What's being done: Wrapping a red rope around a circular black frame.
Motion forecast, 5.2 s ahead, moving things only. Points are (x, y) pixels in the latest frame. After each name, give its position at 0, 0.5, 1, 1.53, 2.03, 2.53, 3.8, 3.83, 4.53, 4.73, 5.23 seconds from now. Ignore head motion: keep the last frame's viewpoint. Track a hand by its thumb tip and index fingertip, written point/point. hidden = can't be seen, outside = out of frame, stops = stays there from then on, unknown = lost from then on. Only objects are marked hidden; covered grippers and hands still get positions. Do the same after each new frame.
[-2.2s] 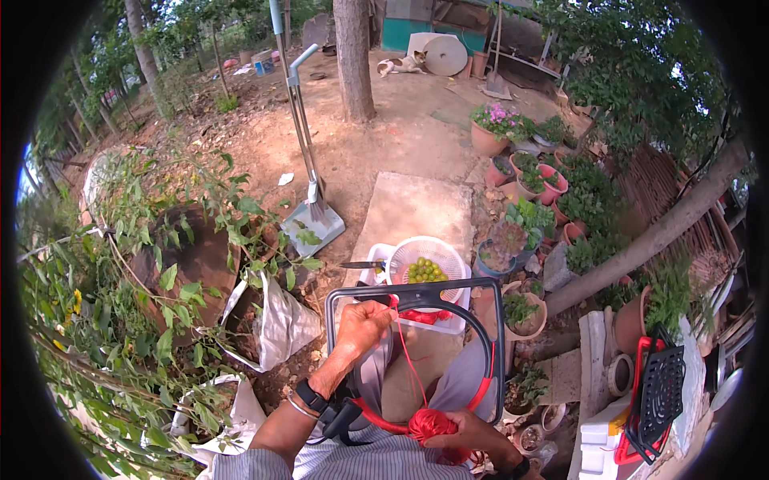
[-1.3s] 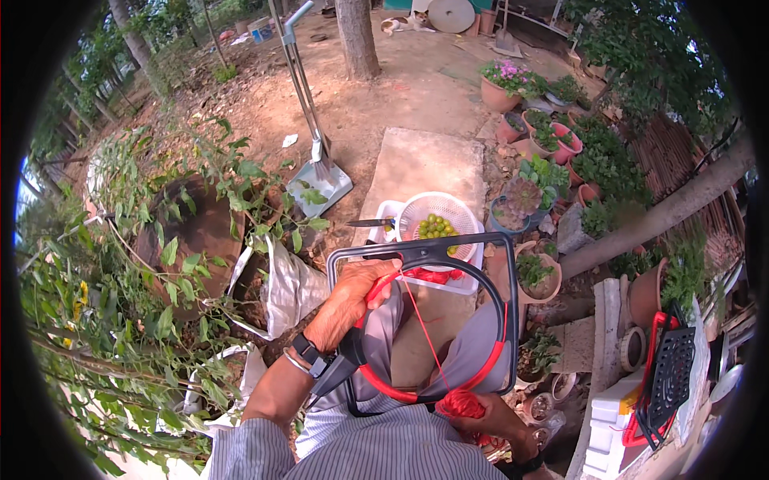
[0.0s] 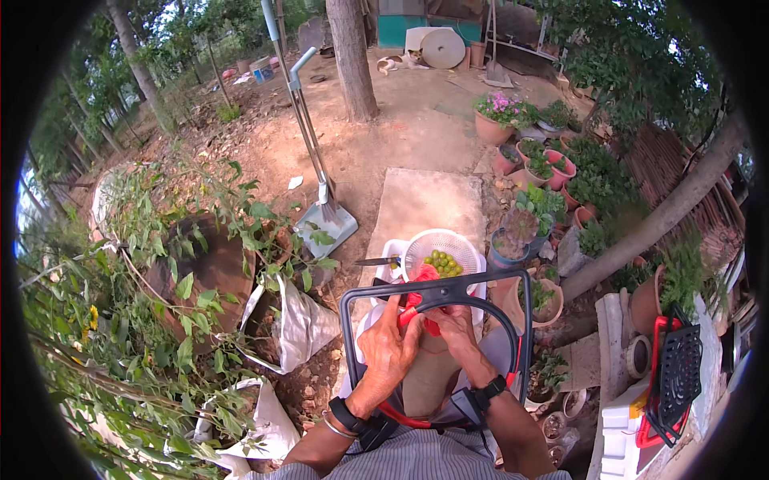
red rope bundle: (421, 288) (389, 303) (378, 313) (367, 317) (382, 306) (375, 301) (477, 377) (471, 384) (460, 405) (482, 368) (453, 355)
black frame with circular ring: (442, 289) (438, 290) (432, 289) (430, 291) (429, 286) (431, 284) (421, 284) stops
left hand: (421, 319)/(401, 295) (414, 315)/(385, 289) (407, 318)/(390, 298) (406, 317)/(395, 301) (409, 312)/(399, 305) (391, 312)/(385, 311) (401, 309)/(393, 299) (399, 309)/(393, 300) (395, 297)/(399, 304) (395, 303)/(398, 306) (406, 313)/(401, 309)
right hand: (424, 309)/(426, 296) (400, 312)/(396, 302) (388, 318)/(388, 317) (390, 318)/(384, 304) (416, 327)/(419, 316) (376, 317)/(396, 309) (476, 380)/(470, 379) (467, 389)/(463, 387) (453, 425)/(449, 415) (468, 380)/(466, 371) (457, 355)/(450, 336)

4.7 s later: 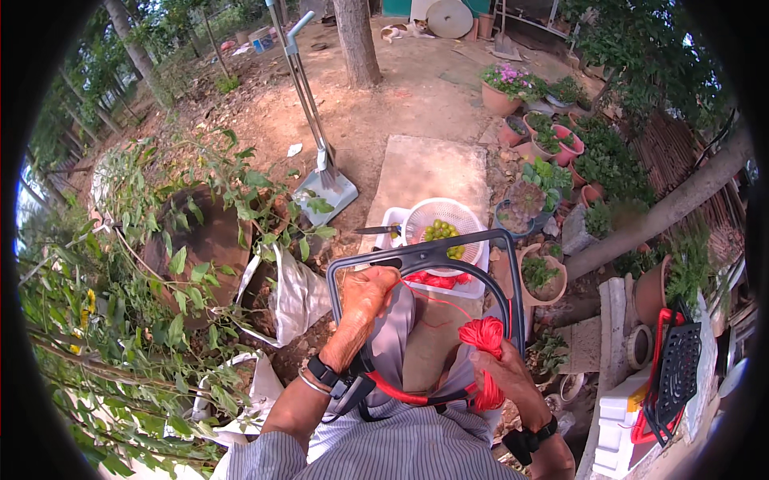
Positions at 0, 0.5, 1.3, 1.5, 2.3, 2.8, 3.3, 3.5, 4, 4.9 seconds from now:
red rope bundle: (484, 348) (455, 332) (396, 262) (383, 275) (379, 289) (368, 291) (376, 280) (385, 276) (424, 222) (436, 381)
black frame with circular ring: (423, 254) (425, 259) (435, 264) (429, 264) (434, 266) (422, 266) (423, 261) (424, 261) (431, 266) (423, 256)
left hand: (396, 275)/(399, 279) (407, 286)/(402, 282) (411, 291)/(386, 275) (408, 290)/(372, 263) (407, 294)/(382, 271) (403, 294)/(388, 276) (403, 291)/(396, 281) (409, 290)/(402, 283) (407, 289)/(386, 269) (400, 275)/(403, 278)
right hand: (470, 360)/(467, 350) (459, 333)/(452, 312) (417, 283)/(416, 273) (405, 282)/(405, 275) (401, 276)/(385, 262) (389, 291)/(380, 284) (407, 295)/(403, 283) (423, 293)/(424, 270) (458, 200)/(432, 196) (428, 402)/(423, 385)

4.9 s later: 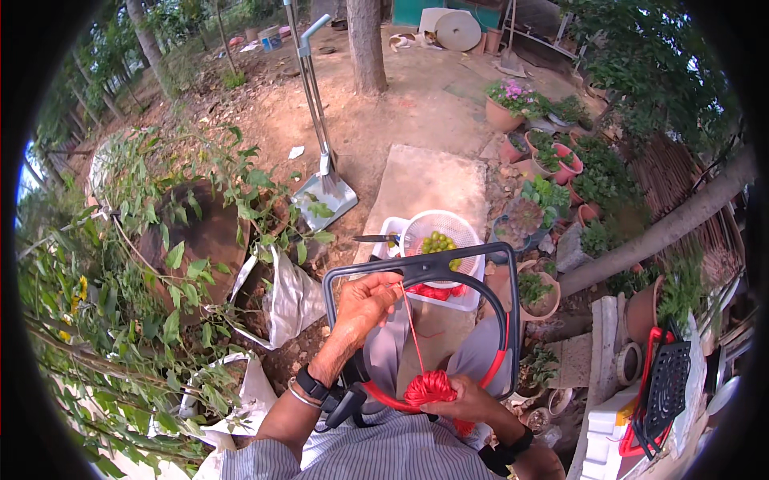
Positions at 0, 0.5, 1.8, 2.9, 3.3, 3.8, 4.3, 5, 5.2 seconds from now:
red rope bundle: (431, 390) (448, 380) (404, 279) (375, 296) (373, 294) (372, 297) (373, 291) (370, 290) (374, 283)
left hand: (401, 284)/(403, 287) (392, 280)/(393, 293) (413, 296)/(392, 295) (407, 302)/(370, 282) (404, 299)/(384, 289) (407, 300)/(388, 288) (398, 297)/(381, 288) (394, 297)/(374, 285) (387, 293)/(370, 286)
right hand: (423, 410)/(417, 393) (437, 398)/(434, 386) (416, 289)/(413, 279) (395, 293)/(382, 280) (390, 300)/(385, 284) (394, 295)/(389, 285) (385, 303)/(405, 283) (379, 298)/(392, 292) (367, 293)/(389, 286)

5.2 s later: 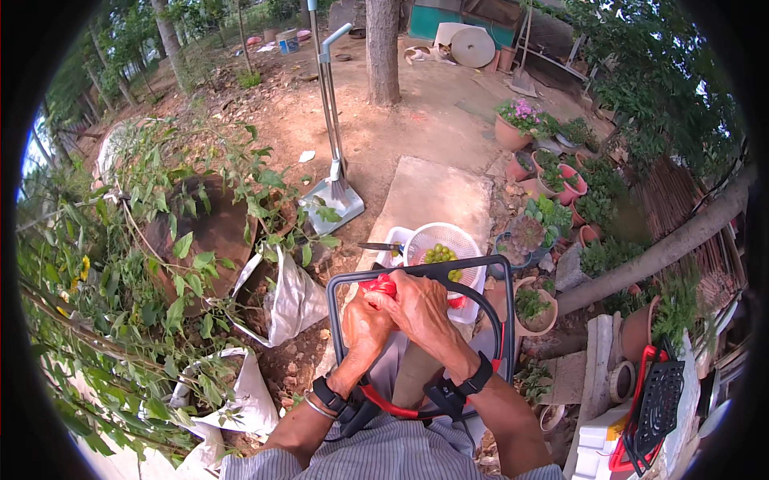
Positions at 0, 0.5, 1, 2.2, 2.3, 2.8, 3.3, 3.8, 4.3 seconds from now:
red rope bundle: (380, 288) (378, 291) (353, 323) (447, 308) (442, 312) (425, 327) (455, 311) (457, 317) (484, 301)
left hand: (391, 299)/(375, 291) (389, 302)/(382, 294) (388, 320)/(382, 315) (409, 299)/(402, 285) (407, 297)/(408, 287) (387, 295)/(402, 290) (390, 296)/(403, 289) stops
right hand: (373, 296)/(395, 291) (378, 316)/(381, 309) (360, 343)/(366, 316) (445, 325)/(451, 316) (436, 333)/(442, 324) (415, 348)/(414, 337) (442, 316)/(443, 323) (445, 325)/(443, 326) (481, 302)/(477, 307)

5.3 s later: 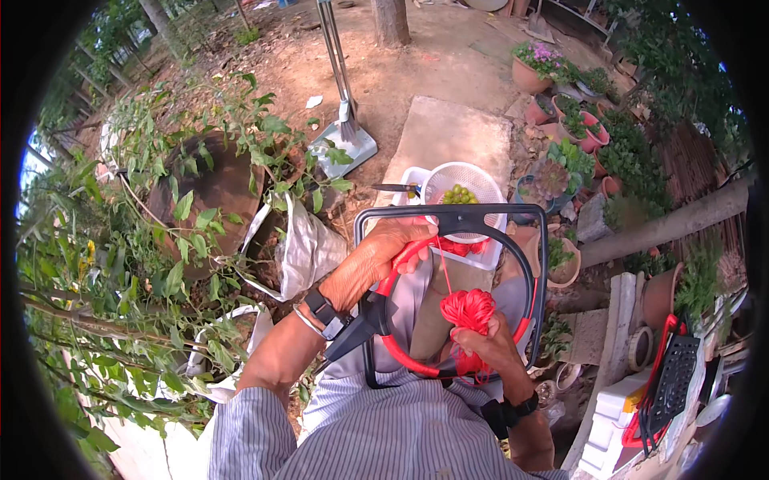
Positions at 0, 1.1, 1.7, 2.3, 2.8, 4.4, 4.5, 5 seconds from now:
red rope bundle: (469, 316) (480, 311) (471, 311) (479, 276) (457, 264) (436, 277) (432, 280) (443, 280)
black frame with circular ring: (458, 218) (458, 219) (467, 220) (465, 220) (456, 217) (479, 223) stops
left hand: (433, 228)/(432, 232) (422, 229)/(430, 241) (434, 231)/(437, 240) (445, 239)/(441, 250) (440, 240)/(433, 249) (431, 252)/(436, 240) (433, 224)/(430, 206) (462, 221)/(451, 225)
right hand: (457, 333)/(459, 334) (467, 318)/(469, 323) (459, 323)/(463, 327) (465, 279)/(462, 269) (448, 253)/(443, 248) (457, 244)/(444, 239) (455, 246)/(437, 242) (448, 249)/(436, 243)

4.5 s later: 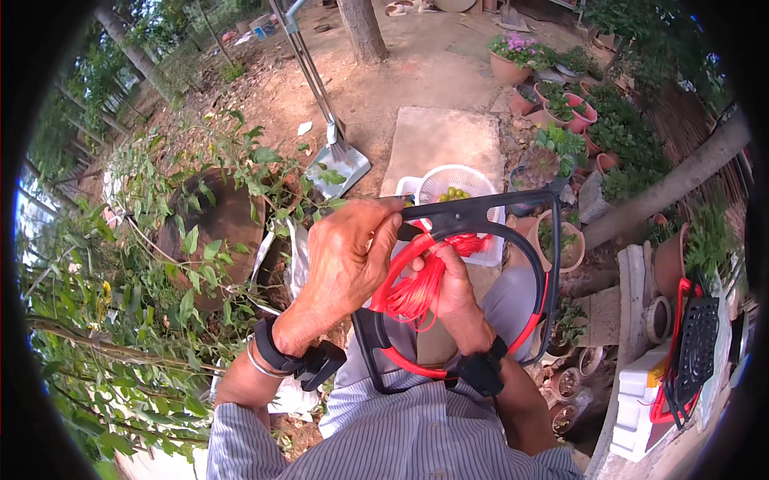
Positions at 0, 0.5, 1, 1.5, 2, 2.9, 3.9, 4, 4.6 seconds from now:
red rope bundle: (423, 278) (432, 277) (453, 270) (487, 216) (484, 185) (476, 183) (469, 175) (473, 179) (474, 180)
black frame with circular ring: (454, 216) (461, 215) (441, 212) (448, 166) (440, 205) (424, 211) (434, 205) stops
left hand: (400, 220)/(398, 205) (437, 216)/(428, 222) (422, 210)/(408, 223) (431, 176)/(417, 191) (423, 215)/(420, 227) (404, 241)/(405, 240) unknown
right hand: (440, 242)/(423, 242) (433, 246)/(421, 242) (434, 276)/(433, 273) (453, 238)/(450, 222) (474, 198)/(477, 181) (462, 195)/(461, 173) stops

